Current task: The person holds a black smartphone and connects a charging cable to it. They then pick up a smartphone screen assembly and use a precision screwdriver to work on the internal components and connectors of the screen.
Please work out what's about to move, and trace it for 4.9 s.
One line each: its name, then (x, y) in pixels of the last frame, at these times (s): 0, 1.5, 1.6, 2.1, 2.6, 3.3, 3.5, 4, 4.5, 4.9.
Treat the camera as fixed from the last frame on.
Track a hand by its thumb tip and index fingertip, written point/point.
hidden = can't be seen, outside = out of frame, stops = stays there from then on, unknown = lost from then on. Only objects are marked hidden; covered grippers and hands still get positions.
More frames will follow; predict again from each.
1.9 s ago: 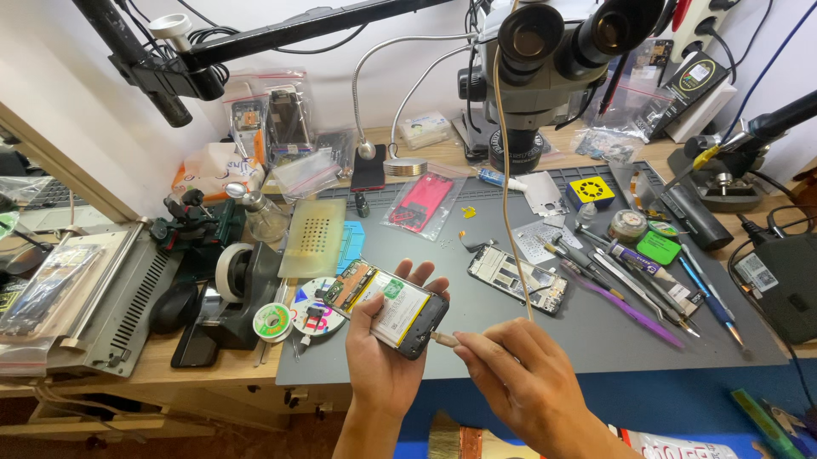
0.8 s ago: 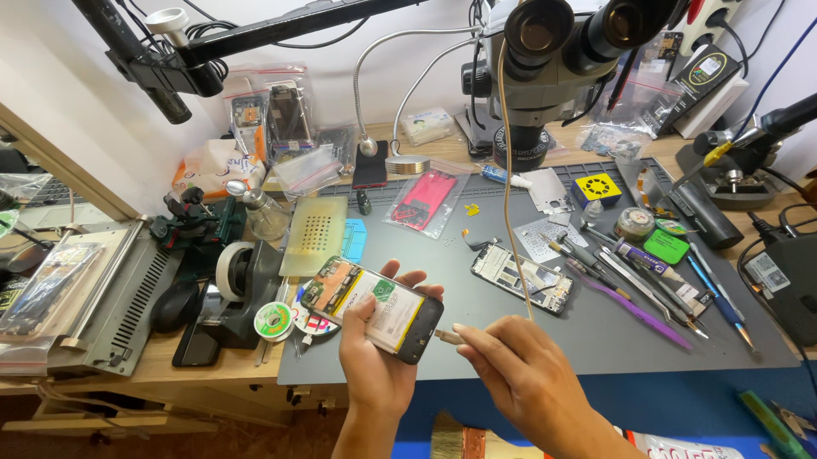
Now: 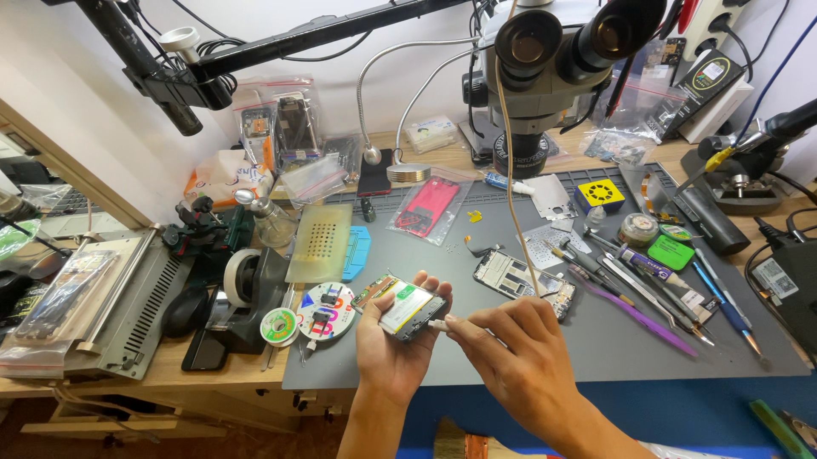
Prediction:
black smartphone with open back: (401, 307) (377, 278) (392, 277) (436, 275) (450, 264) (427, 236) (429, 237) (440, 253) (434, 258) (433, 258)
beige charging cable: (512, 204) (499, 154) stops
left hand: (395, 296)/(422, 276) (394, 273)/(403, 237) (406, 270)/(414, 236) (466, 273)/(430, 230) (368, 273)/(433, 249) (424, 260)/(403, 226) (422, 258)/(403, 227) (433, 273)/(414, 239) (425, 273)/(404, 235) (424, 272)/(406, 238)
right hand: (452, 331)/(446, 319) (476, 328)/(483, 288) (474, 332)/(469, 288) (472, 294)/(470, 286) (480, 281)/(478, 269) (455, 250)/(453, 230) (458, 253)/(457, 235) (466, 274)/(472, 250) (489, 257)/(469, 256) (481, 264)/(470, 257)

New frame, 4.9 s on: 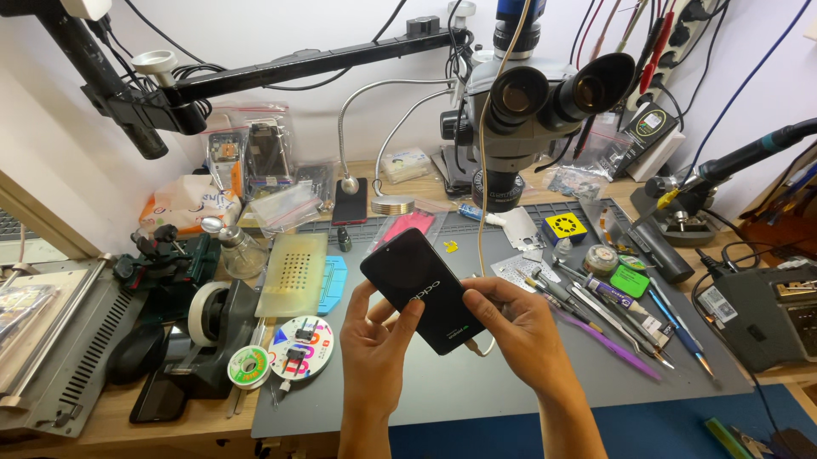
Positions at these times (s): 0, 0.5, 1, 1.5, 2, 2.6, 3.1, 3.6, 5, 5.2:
black smartphone with open back: (424, 291) (423, 293) (425, 286) (425, 287) (424, 291) (425, 287) (408, 283) (396, 281) (361, 280) (344, 281)
left hand: (417, 306)/(396, 271) (418, 305)/(397, 272) (418, 300)/(393, 266) (419, 299)/(392, 265) (420, 303)/(394, 272) (421, 298)/(403, 268) (404, 296)/(382, 267) (393, 294)/(368, 266) (358, 295)/(330, 272) (341, 298)/(311, 281)
right hand: (471, 296)/(457, 289) (464, 298)/(453, 289) (468, 289)/(454, 289) (470, 287)/(457, 289) (465, 296)/(451, 287) (467, 296)/(456, 289) (515, 266)/(497, 264) (543, 261)/(530, 253) (534, 263)/(524, 256) (531, 263)/(520, 257)

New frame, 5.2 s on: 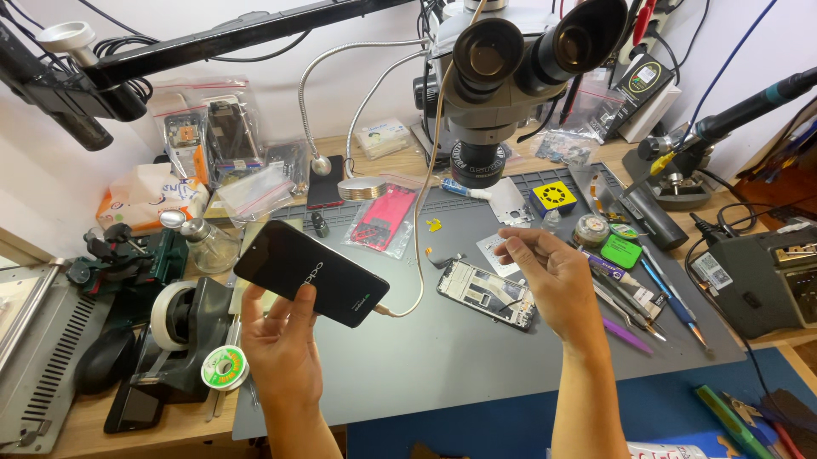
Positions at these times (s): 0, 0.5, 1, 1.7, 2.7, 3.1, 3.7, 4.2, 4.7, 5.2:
black smartphone with open back: (311, 273) (318, 273) (323, 273) (329, 273) (338, 273) (340, 274) (353, 274) (336, 271) stops
left hand: (308, 292)/(275, 275) (314, 291)/(283, 269) (321, 291)/(289, 267) (325, 291)/(294, 267) (336, 290)/(307, 262) (337, 290)/(308, 264) (351, 291)/(322, 261) (333, 286)/(302, 267) (332, 288)/(300, 267) (339, 289)/(307, 262)
right hand: (512, 242)/(500, 235) (505, 245)/(494, 238) (502, 246)/(491, 239) (499, 247)/(487, 241) (494, 250)/(482, 243) (491, 250)/(480, 244) (483, 253)/(471, 250) (476, 257)/(465, 253) (474, 259)/(462, 253) (468, 261)/(458, 256)

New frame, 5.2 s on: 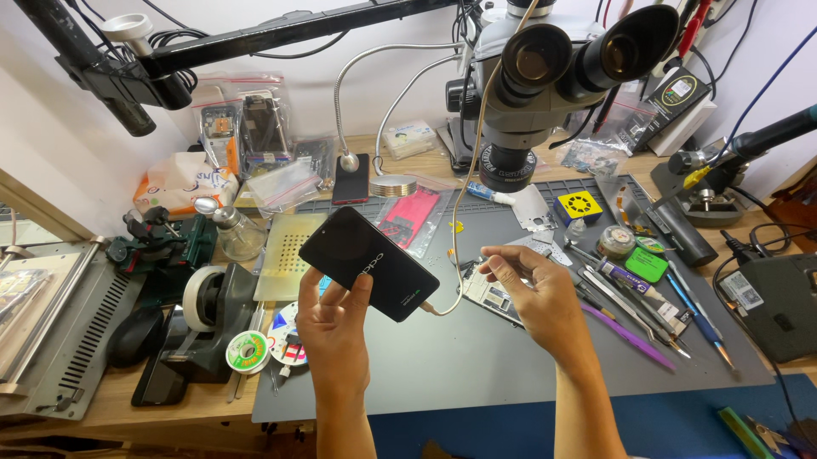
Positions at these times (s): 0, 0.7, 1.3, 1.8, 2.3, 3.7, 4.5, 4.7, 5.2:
black smartphone with open back: (369, 263) (336, 262) (362, 260) (375, 262) stops
left hand: (366, 280)/(336, 253) (334, 282)/(297, 255) (357, 280)/(324, 256) (372, 280)/(339, 253) stops
right hand: (493, 262)/(483, 256) (563, 238)/(551, 230) (468, 268)/(457, 260) (466, 270)/(455, 265) (463, 272)/(452, 266) (456, 277)/(444, 272) (450, 282)/(440, 273) stops

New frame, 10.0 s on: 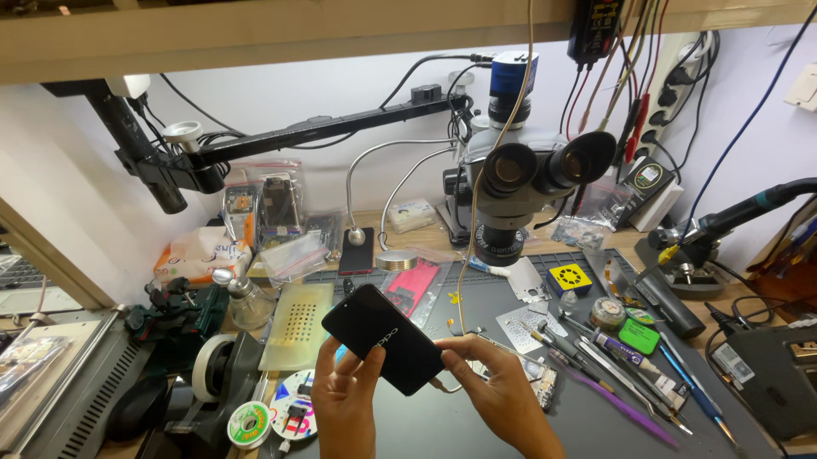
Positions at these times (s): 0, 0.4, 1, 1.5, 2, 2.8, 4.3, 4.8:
black smartphone with open back: (384, 339) (384, 339) (383, 340) (384, 340) (383, 338) (401, 352) (400, 382) (407, 379)
left hand: (381, 350)/(356, 321) (380, 352)/(356, 321) (382, 354)/(357, 322) (381, 356)/(355, 325) (379, 352)/(353, 327) (399, 369)/(377, 332) (289, 355)/(288, 337) (342, 352)/(342, 336)
right hand: (445, 355)/(434, 351) (444, 358)/(435, 349) (446, 361)/(438, 350) (448, 362)/(439, 350) (452, 357)/(438, 344) (440, 373)/(441, 355) (412, 393)/(417, 393) (430, 392)/(420, 388)

